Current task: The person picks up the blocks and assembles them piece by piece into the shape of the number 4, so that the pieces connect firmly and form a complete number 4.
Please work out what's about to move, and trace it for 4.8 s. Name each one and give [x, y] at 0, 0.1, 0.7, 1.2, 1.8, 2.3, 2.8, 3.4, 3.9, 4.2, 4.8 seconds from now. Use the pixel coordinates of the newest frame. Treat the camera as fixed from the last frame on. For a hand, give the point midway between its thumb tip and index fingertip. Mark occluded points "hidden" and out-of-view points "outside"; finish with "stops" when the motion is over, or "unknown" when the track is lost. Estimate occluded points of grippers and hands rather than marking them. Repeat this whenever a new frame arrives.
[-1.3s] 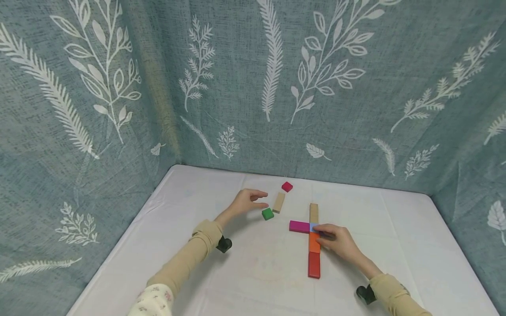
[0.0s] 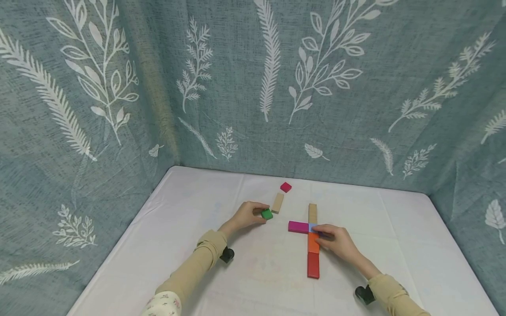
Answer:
green square block: [266, 214] [267, 214] [267, 216] [266, 207] [265, 198] [271, 203] [275, 206] [281, 216] [280, 220] stops
left hand: [258, 212] [258, 213] [258, 215] [257, 206] [256, 198] [261, 202] [266, 205] [272, 214] [272, 218] stops

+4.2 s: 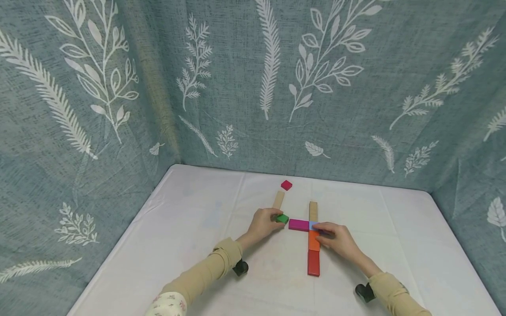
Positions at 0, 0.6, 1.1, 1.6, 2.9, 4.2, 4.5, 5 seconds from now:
left hand: [273, 216] [274, 218] [274, 218] [274, 218] [274, 212] [271, 189] [270, 196] [270, 200]

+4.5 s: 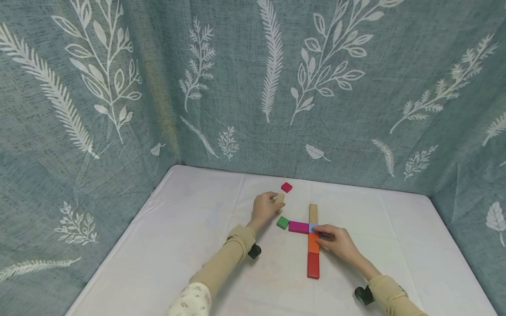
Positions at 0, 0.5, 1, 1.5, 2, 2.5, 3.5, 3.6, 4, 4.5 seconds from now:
plain wooden rectangular block: [278, 202] [278, 202] [278, 202] [277, 203] [274, 199] [271, 192] [283, 185] [286, 186] [293, 189] [294, 198]
left hand: [270, 198] [270, 202] [268, 203] [266, 203] [263, 200] [261, 191] [273, 185] [275, 186] [281, 190] [283, 197]

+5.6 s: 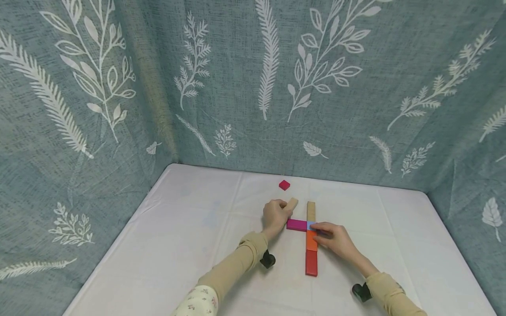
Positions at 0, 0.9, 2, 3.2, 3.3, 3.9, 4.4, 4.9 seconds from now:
left hand: [278, 206] [278, 207] [278, 207] [267, 178] [265, 175] [268, 177] [272, 184] [275, 187]

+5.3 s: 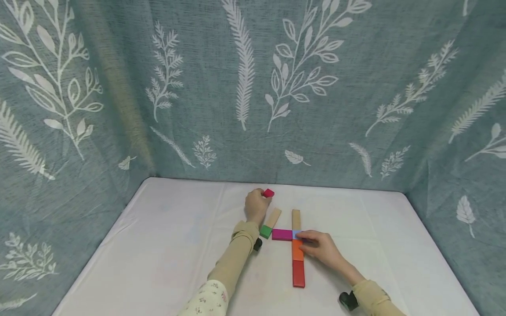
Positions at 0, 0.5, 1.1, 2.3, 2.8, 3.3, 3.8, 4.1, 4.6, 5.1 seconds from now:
crimson square block: [268, 193] [268, 194] [265, 183] [284, 189] [283, 198] [280, 205] stops
left hand: [258, 195] [256, 194] [254, 183] [271, 186] [271, 194] [268, 201] stops

